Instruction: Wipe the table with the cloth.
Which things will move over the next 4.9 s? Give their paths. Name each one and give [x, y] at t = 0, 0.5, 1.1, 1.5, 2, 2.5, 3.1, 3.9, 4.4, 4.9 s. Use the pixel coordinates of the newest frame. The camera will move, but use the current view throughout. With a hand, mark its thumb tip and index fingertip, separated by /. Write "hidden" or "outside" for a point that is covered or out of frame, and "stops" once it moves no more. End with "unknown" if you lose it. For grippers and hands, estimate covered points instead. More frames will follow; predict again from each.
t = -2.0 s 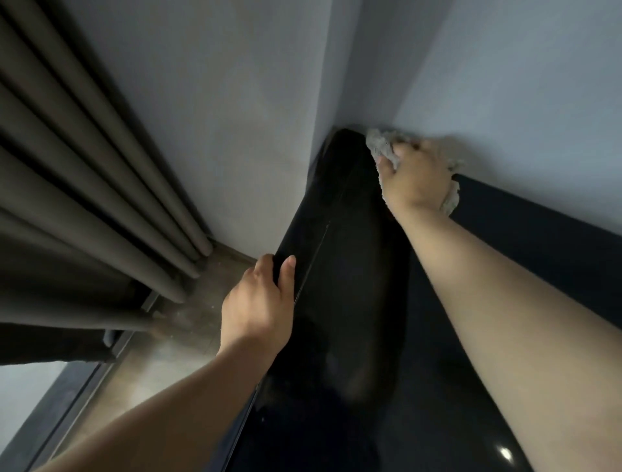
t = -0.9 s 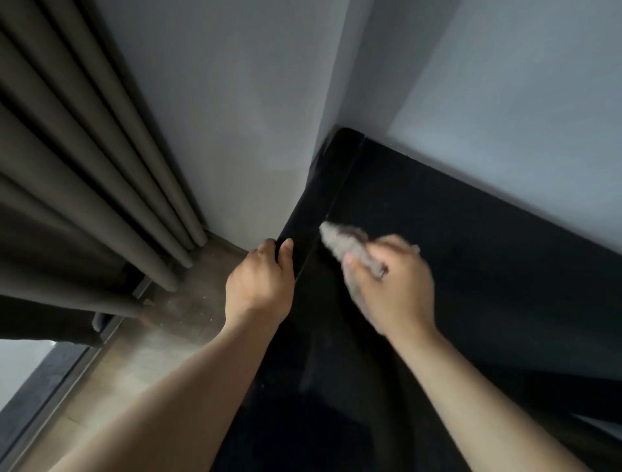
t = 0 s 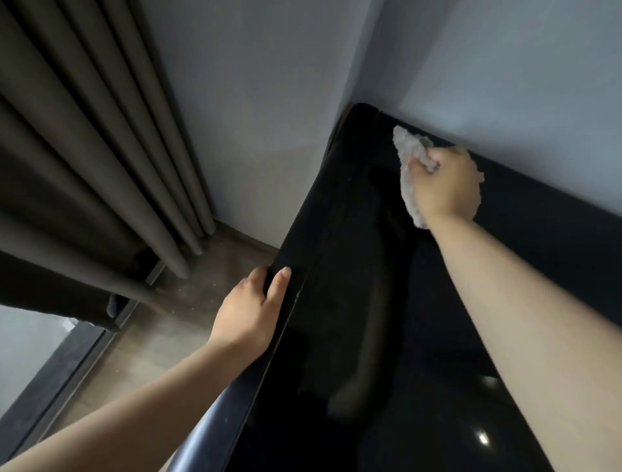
gray cloth: [418, 170] [374, 268] [370, 271] [390, 240] [331, 373] [322, 359] [350, 346] outside outside outside
left hand: [286, 265]/[274, 292] [286, 264]/[280, 284] [284, 263]/[280, 281] [279, 263]/[268, 298] [257, 328]/[252, 339] [248, 333]/[251, 351] [243, 329]/[252, 338] [249, 340]/[250, 346] [250, 338]/[250, 337] [251, 339]/[251, 336]
right hand: [412, 151]/[414, 167] [356, 274]/[358, 271] [354, 272]/[358, 269] [385, 225]/[384, 231] [319, 356]/[322, 348] [303, 362]/[306, 349] [331, 347]/[335, 344] outside outside outside

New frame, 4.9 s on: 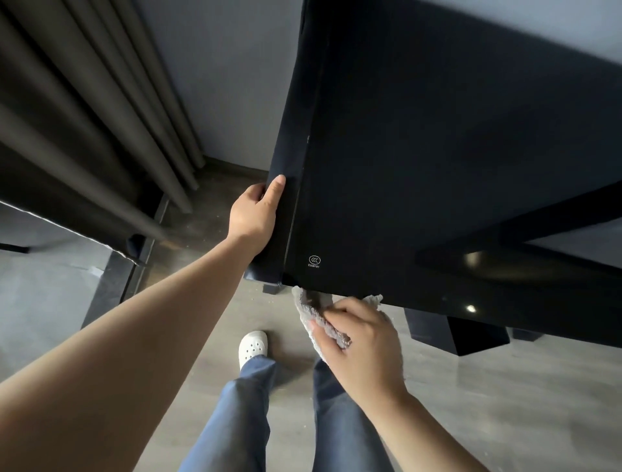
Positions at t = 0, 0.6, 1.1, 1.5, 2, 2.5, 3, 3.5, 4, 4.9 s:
gray cloth: [328, 323] [310, 326] [352, 162] [362, 21] outside outside outside [322, 54] outside [288, 127]
left hand: [279, 174]/[275, 187] [238, 199]/[240, 218] [213, 182]/[226, 189] [259, 95]/[263, 93] [265, 66]/[268, 61] [257, 81]/[263, 76] [250, 100]/[257, 90] [255, 121]/[258, 118] [291, 95]/[290, 100] [217, 177]/[221, 170]
right hand: [317, 316]/[320, 324] [298, 322]/[316, 340] [352, 139]/[356, 161] outside outside outside outside [320, 42]/[323, 49] [324, 10]/outside [283, 124]/[275, 116]

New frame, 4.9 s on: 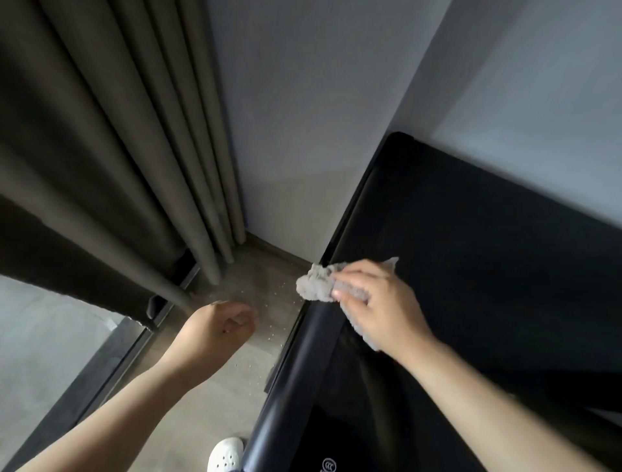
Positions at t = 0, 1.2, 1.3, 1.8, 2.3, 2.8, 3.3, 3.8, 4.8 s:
gray cloth: [340, 292] outside outside hidden hidden hidden hidden hidden outside
left hand: [254, 323]/[261, 319] outside outside unknown
right hand: [335, 290]/[329, 276] outside outside unknown

